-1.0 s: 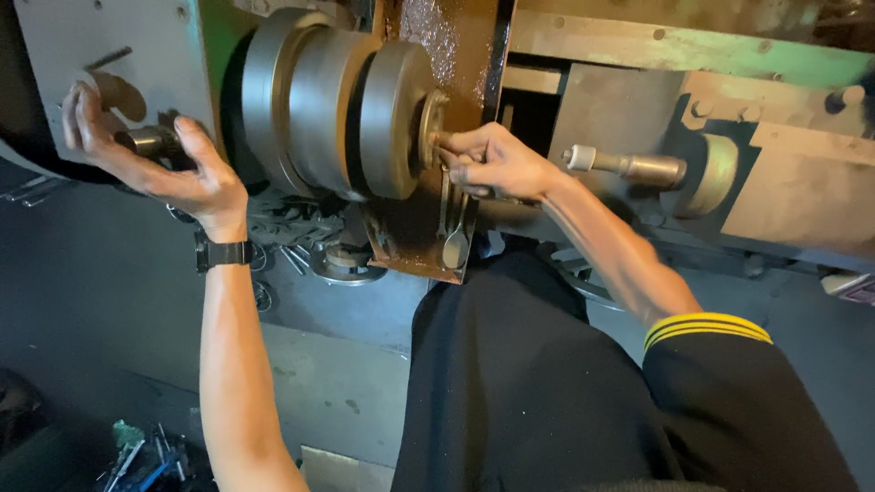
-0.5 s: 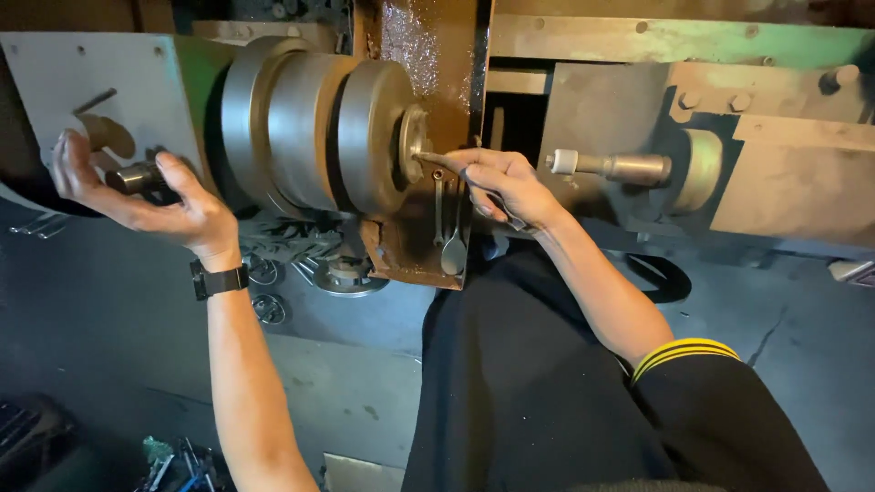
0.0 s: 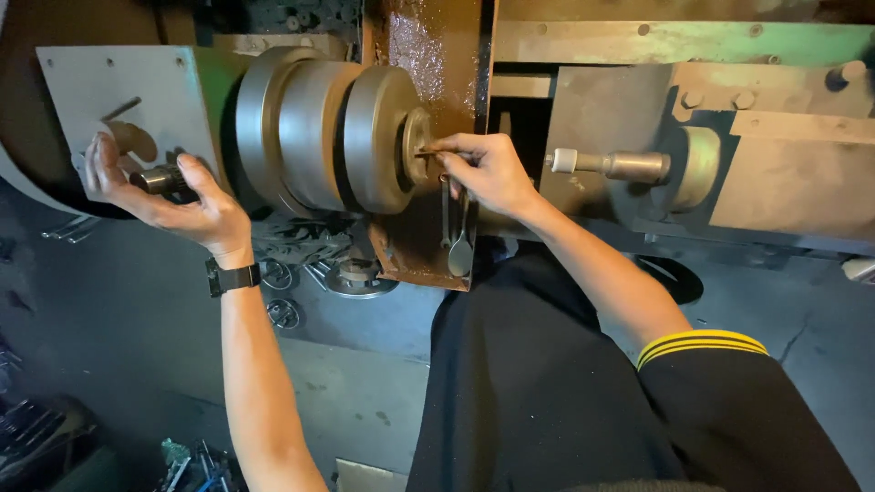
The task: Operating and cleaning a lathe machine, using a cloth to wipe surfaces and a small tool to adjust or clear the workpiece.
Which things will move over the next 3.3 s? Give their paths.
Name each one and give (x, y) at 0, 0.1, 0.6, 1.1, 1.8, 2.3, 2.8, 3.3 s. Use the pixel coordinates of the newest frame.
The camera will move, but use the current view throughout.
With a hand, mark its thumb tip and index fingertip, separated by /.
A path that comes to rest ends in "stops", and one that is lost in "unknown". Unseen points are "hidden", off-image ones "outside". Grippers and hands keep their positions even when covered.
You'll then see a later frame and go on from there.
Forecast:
thin metal hand tool: (454, 164) (454, 167) (465, 180) (461, 178) (465, 187) stops
right hand: (443, 157)/(429, 152) (437, 160)/(422, 149) (444, 177)/(420, 149) (438, 176)/(426, 189) (436, 179)/(446, 193) (433, 180)/(437, 192) stops

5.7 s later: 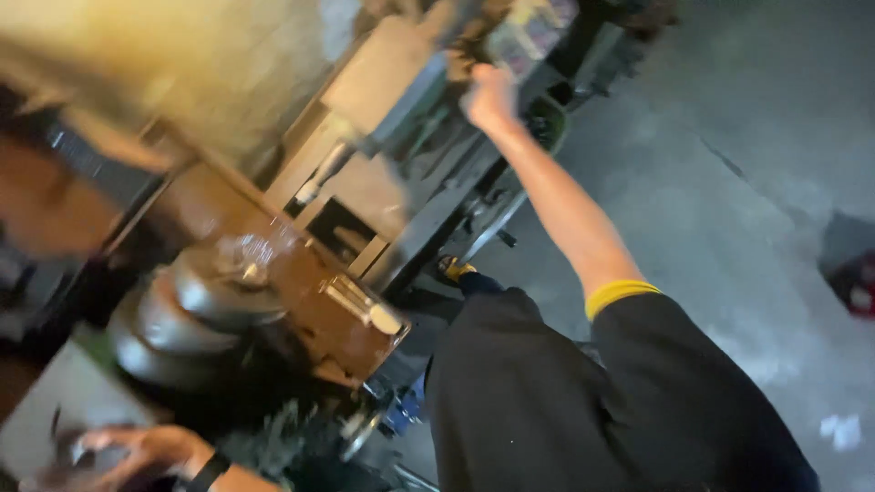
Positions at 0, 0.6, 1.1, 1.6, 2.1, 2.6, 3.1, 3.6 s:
olive-brown cloth rag: hidden hidden outside outside (410, 409) (309, 261) (287, 262) (307, 265)
left hand: (86, 444)/(56, 484) (269, 426)/(228, 449) outside outside (437, 449)/(370, 452) (320, 327)/(303, 308) (136, 290)/(146, 318) (263, 378)/(247, 376)
right hand: (475, 94)/(474, 92) (442, 322)/(436, 322) outside/(305, 469) outside/(395, 485) (428, 379)/(371, 338) (307, 247)/(277, 219) (266, 255)/(232, 239) (278, 249)/(260, 254)

